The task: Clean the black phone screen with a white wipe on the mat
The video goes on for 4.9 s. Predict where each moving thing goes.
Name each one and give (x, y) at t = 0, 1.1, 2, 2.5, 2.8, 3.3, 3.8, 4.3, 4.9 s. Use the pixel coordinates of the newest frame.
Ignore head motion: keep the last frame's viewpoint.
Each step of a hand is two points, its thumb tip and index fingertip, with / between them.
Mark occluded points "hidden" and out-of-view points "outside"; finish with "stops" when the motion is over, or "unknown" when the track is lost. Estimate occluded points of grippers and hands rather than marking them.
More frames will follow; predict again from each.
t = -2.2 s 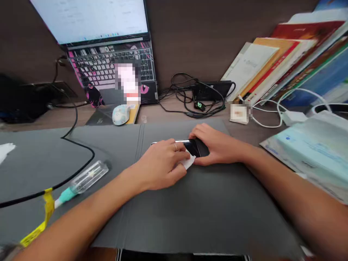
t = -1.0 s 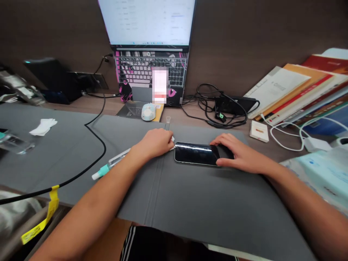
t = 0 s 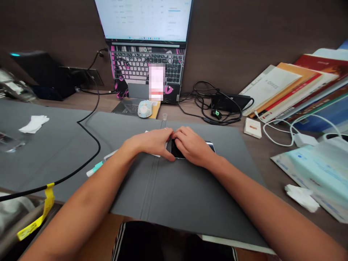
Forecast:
black smartphone: (189, 150) (192, 151) (198, 149) stops
white wipe: (155, 154) (155, 154) (155, 154) (155, 154) (155, 154) (163, 147) (171, 153) (177, 143) (206, 151)
clear glass screen protector: (189, 149) (192, 149) (195, 131) stops
left hand: (174, 158)/(169, 142) (175, 161)/(174, 143) (186, 141)/(171, 143) (181, 123)/(172, 134) (168, 125)/(166, 124) (166, 136)/(164, 138) (173, 140)/(175, 140) (197, 159)/(203, 152) (225, 189)/(221, 153)
right hand: (176, 139)/(172, 142) (177, 142)/(174, 142) (226, 115)/(202, 131) (220, 114)/(201, 123) (214, 116)/(199, 123) (213, 116)/(198, 123) (207, 119)/(197, 129) (217, 138)/(212, 139) (223, 144)/(223, 152)

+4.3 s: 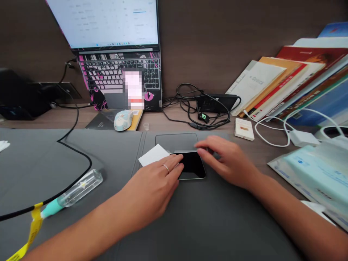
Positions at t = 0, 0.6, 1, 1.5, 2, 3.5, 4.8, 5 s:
black smartphone: (185, 165) (185, 165) (185, 165) (185, 165) (185, 165) (185, 165) (183, 175) (182, 178)
white wipe: (155, 158) (195, 160) (177, 171) (193, 158) (150, 176) (155, 184) (155, 188) (156, 194)
left hand: (176, 179)/(185, 167) (212, 217)/(207, 165) (180, 235)/(193, 173) (214, 209)/(205, 161) (166, 211)/(162, 168) (167, 225)/(173, 179) (157, 229)/(169, 186) (156, 240)/(169, 192)
right hand: (198, 149)/(194, 150) (207, 154)/(209, 163) (208, 166)/(215, 174) (214, 173)/(221, 177) (210, 170)/(217, 175) (203, 160)/(196, 154) (194, 193)/(196, 165) (197, 197)/(196, 168)

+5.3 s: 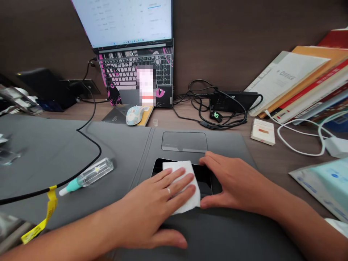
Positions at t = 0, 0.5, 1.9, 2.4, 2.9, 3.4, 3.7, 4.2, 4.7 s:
white wipe: (181, 186) (158, 172) (180, 194) (195, 185) (186, 176) (186, 177) (184, 177) stops
left hand: (189, 253)/(197, 189) (165, 219)/(174, 173) (175, 257)/(197, 202) (202, 244)/(213, 188) (195, 223)/(205, 179) (196, 222)/(203, 180) (194, 220)/(201, 181) (194, 218)/(201, 181) (193, 217)/(200, 182)
right hand: (199, 204)/(201, 171) (205, 205)/(204, 169) (225, 176)/(209, 171) (222, 173)/(205, 167) stops

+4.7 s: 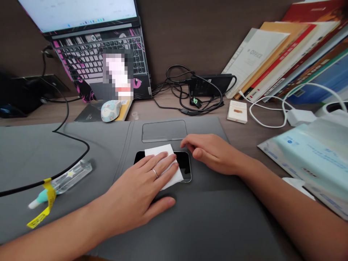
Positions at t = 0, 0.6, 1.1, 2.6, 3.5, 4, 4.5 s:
white wipe: (164, 165) (161, 168) (165, 165) (177, 156) (148, 162) (143, 158) (114, 162)
left hand: (175, 199)/(180, 166) (171, 210)/(180, 167) (179, 221)/(180, 161) (200, 214)/(194, 155) (145, 179)/(161, 162) (141, 173)/(155, 162) (122, 156)/(117, 163)
right hand: (193, 153)/(184, 152) (192, 154)/(184, 152) (189, 157)/(188, 153) (180, 158)/(195, 156) unknown

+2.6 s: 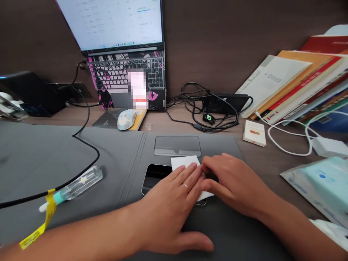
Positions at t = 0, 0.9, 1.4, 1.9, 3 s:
white wipe: (190, 176) (159, 178) (154, 174) (126, 174) (133, 177)
clear glass screen protector: (177, 146) (177, 146) (177, 146) (177, 145) (173, 168)
left hand: (217, 252)/(208, 177) (155, 198)/(172, 181) (151, 190)/(167, 180) (134, 169)/(127, 175) (159, 183)/(155, 148)

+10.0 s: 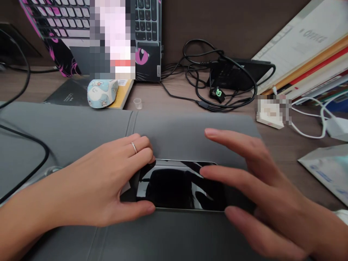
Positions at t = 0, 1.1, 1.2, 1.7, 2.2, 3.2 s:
clear glass screen protector: (181, 184) (179, 184) (179, 184) (177, 184) (175, 182) (165, 183)
left hand: (152, 197)/(156, 167) (152, 200)/(154, 166) (153, 200)/(154, 166) (154, 199)/(153, 167) (153, 199)/(149, 171) (151, 200)/(146, 171)
right hand: (223, 199)/(197, 179) (201, 255)/(176, 182) (201, 260)/(173, 183) outside/(171, 178) outside/(168, 183) (172, 259)/(143, 184)

